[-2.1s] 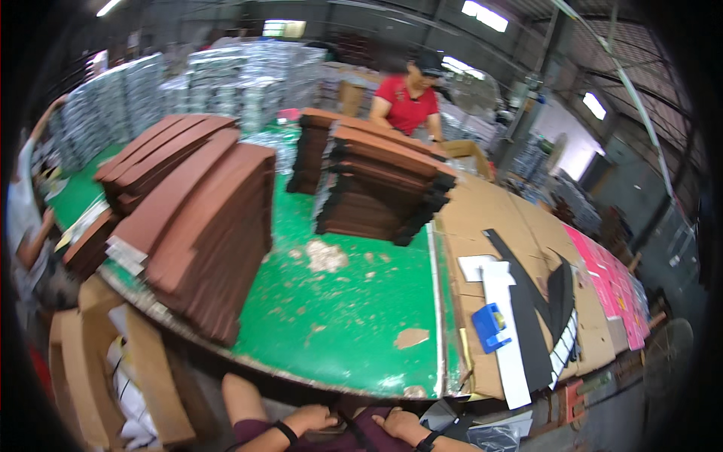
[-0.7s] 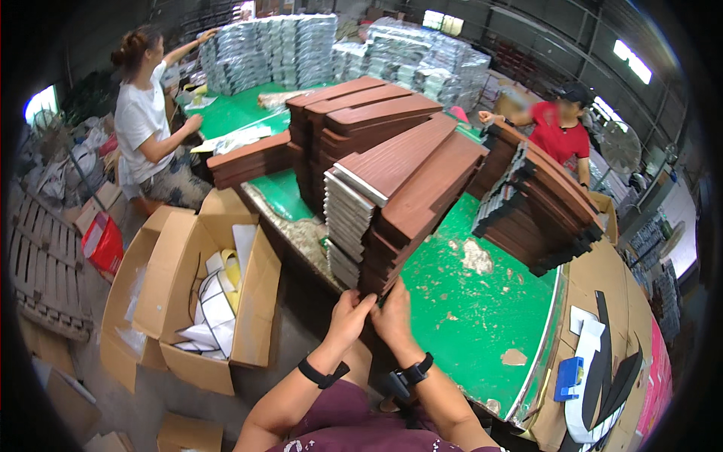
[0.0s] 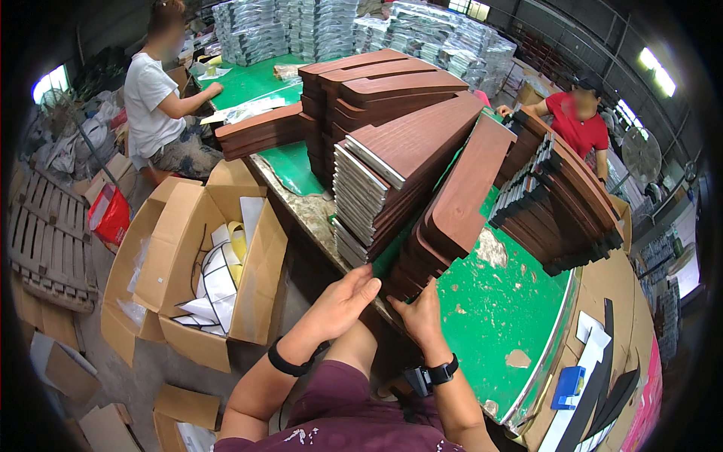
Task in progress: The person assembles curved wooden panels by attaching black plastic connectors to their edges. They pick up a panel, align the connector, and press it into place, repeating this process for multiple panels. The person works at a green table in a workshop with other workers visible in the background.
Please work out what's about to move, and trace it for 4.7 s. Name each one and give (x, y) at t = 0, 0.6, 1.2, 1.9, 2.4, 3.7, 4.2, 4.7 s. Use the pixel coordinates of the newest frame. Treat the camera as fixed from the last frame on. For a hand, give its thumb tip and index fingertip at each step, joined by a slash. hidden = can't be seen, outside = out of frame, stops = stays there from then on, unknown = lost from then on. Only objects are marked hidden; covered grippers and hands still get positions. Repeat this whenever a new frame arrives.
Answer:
stack of notched brown wooden panels: (452, 209) (462, 238) (439, 275) (466, 300) (497, 344) (467, 337) (462, 332) (461, 321)
left hand: (377, 281)/(371, 266) (489, 241)/(452, 186) (489, 271)/(465, 198) (499, 268)/(500, 226) (472, 303)/(481, 265) (408, 326)/(407, 281) (371, 390)/(371, 323) (372, 360)/(354, 294)
right hand: (389, 299)/(418, 275) (393, 341)/(416, 317) (373, 374)/(406, 341) (412, 392)/(443, 372) (477, 419)/(491, 402) (455, 435)/(502, 379) (445, 426)/(492, 377) (479, 399)/(507, 354)

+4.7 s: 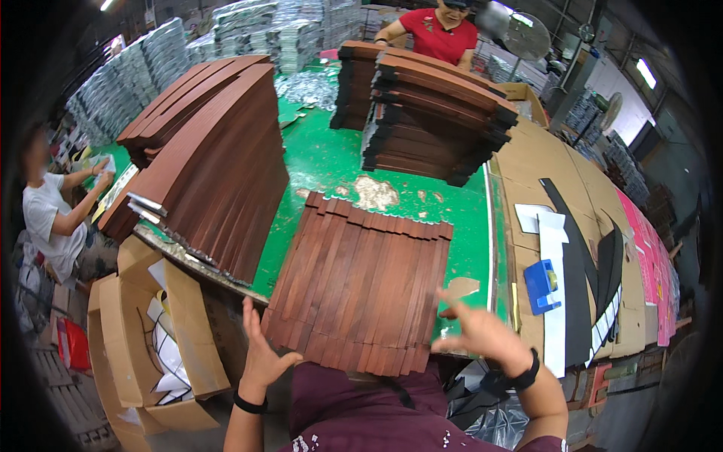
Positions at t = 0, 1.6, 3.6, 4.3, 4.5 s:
partly used black foam strip with white patches: (555, 294) (555, 294) (578, 295) (539, 246) (539, 246)
left hand: (305, 360)/(250, 309) (349, 407)/(354, 392) (340, 369)/(318, 369) (338, 370)/(316, 369) (328, 364)/(323, 367)

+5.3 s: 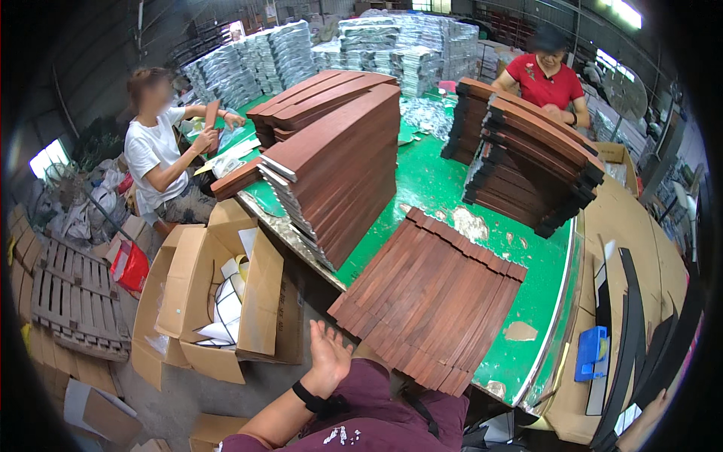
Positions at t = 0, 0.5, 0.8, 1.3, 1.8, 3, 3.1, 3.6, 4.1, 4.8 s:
long black foam pad strip with white backing: hidden hidden (442, 315) (282, 311) (289, 308) (299, 297) (298, 298) (298, 300) (307, 289) (311, 264)
small black foam pad: hidden hidden hidden hidden hidden hidden hidden (331, 347) (494, 278) (527, 277)
left hand: (309, 319)/(322, 320) (335, 302)/(325, 295) (319, 388)/(277, 352) (346, 390)/(339, 368) (323, 382)/(328, 355) (338, 373)/(337, 356) (338, 373)/(339, 358) (335, 363)/(335, 357) (333, 360)/(334, 358) (352, 336)/(350, 340)

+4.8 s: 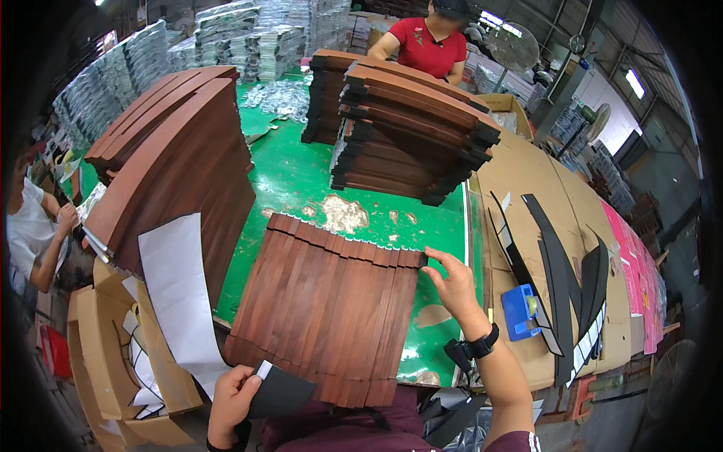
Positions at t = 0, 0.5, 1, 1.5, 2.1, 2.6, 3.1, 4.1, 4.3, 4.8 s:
long black foam pad strip with white backing: (186, 316) (179, 311) stops

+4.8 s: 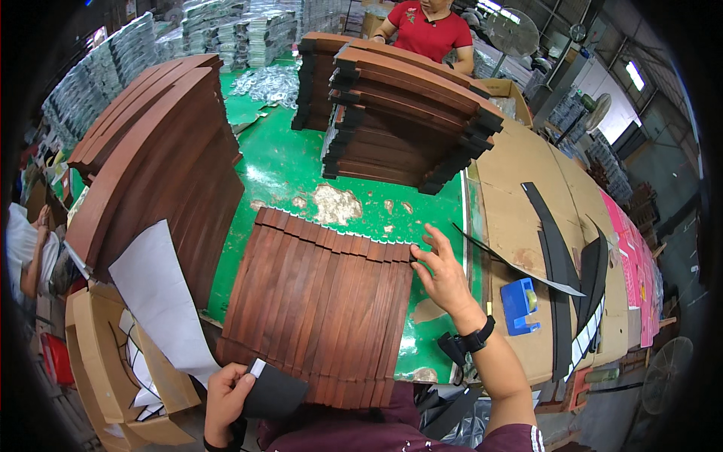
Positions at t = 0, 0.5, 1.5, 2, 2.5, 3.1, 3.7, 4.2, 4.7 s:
long black foam pad strip with white backing: (167, 313) (179, 326) (180, 325) (178, 327) (178, 328) (178, 346) (193, 347) (184, 338) (188, 342)
left hand: (252, 376)/(253, 378) (249, 390)/(249, 390) (260, 392)/(260, 391) (258, 395)/(259, 394) (251, 401)/(252, 398) (287, 398)/(282, 392) (310, 381)/(301, 375) (297, 371)/(290, 368) (301, 366)/(295, 364)
right hand: (413, 267)/(414, 248) (417, 266)/(422, 239) (415, 265)/(415, 239) (405, 273)/(416, 240) (399, 278)/(431, 229) (410, 261)/(415, 235) (407, 264)/(410, 243) (402, 264)/(406, 244) (401, 269)/(408, 241)

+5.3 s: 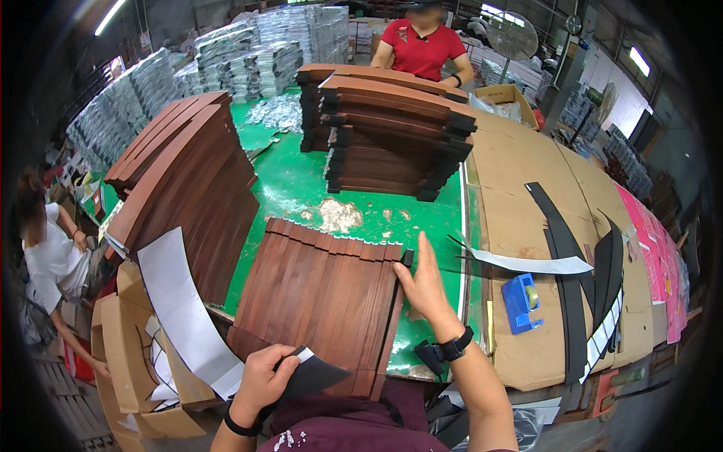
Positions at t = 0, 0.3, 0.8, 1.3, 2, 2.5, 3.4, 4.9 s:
single notched wooden panel: (393, 323) (370, 318) stops
small black foam pad: hidden hidden hidden (296, 340) (422, 242) (404, 252) (399, 252) (367, 264)
left hand: (296, 358)/(294, 354) (280, 348)/(280, 348) (267, 338)/(261, 309) (272, 335)/(269, 313) (277, 345)/(279, 330) (277, 345)/(280, 330) (278, 345)/(279, 332) (284, 345)/(287, 340)
right hand: (396, 267)/(423, 234) (410, 267)/(423, 237) (287, 346)/(270, 331) (311, 339)/(310, 328) (412, 250)/(420, 235) (406, 264)/(402, 241) (404, 263)/(400, 241) (315, 368)/(297, 350)

